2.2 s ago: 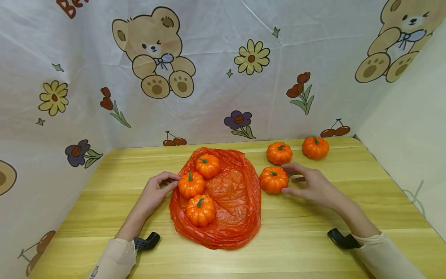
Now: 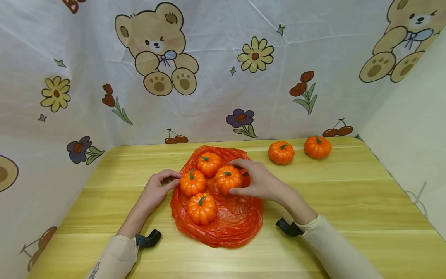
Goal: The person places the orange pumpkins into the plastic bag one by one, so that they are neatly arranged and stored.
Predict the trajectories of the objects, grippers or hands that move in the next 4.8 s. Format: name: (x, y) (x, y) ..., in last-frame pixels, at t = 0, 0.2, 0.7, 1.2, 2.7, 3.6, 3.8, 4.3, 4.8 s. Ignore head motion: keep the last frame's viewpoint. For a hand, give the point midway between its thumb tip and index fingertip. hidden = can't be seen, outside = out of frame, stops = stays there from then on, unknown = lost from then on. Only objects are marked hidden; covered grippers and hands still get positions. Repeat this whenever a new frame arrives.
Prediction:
small orange pumpkin: (229, 179) (224, 181) (220, 183) stops
small orange pumpkin: (281, 153) (281, 153) (281, 153) (281, 153) (281, 153) (281, 152) (281, 152) (279, 150) (267, 153)
right hand: (231, 179) (227, 180) (224, 182) (224, 182) (280, 139) (281, 149) (282, 150) (279, 148) (267, 152)

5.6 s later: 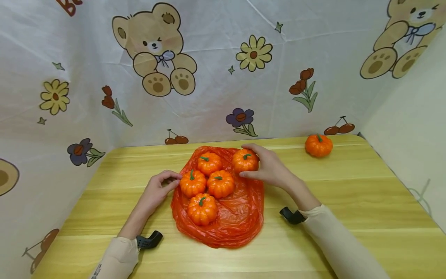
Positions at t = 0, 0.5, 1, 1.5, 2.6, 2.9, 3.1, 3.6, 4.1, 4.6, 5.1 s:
small orange pumpkin: (318, 146) (318, 146) (318, 146) (318, 146) (318, 146) (318, 146) (318, 146) (318, 146) (311, 148) (304, 150) (299, 153)
right hand: (243, 161) (238, 164) (238, 166) (242, 154) (298, 138) (319, 134) (327, 133) (323, 140) (313, 147) (307, 148) (302, 153)

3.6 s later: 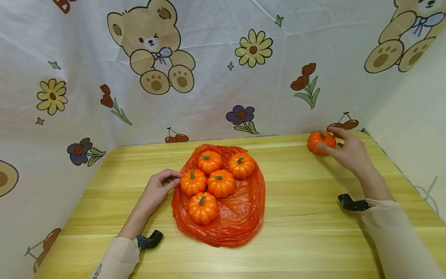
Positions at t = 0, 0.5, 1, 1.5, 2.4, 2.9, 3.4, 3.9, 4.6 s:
small orange pumpkin: (321, 143) (313, 146) (306, 148) (301, 151) (276, 175) (263, 187) (249, 197) (242, 200) (241, 201)
right hand: (326, 137) (315, 144) (310, 146) (304, 151) (278, 175) (264, 188) (250, 198) (242, 201) (240, 202)

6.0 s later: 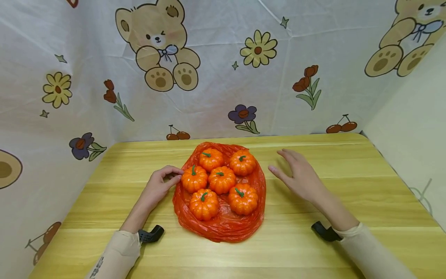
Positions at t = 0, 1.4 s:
right hand: (278, 160) (325, 162)

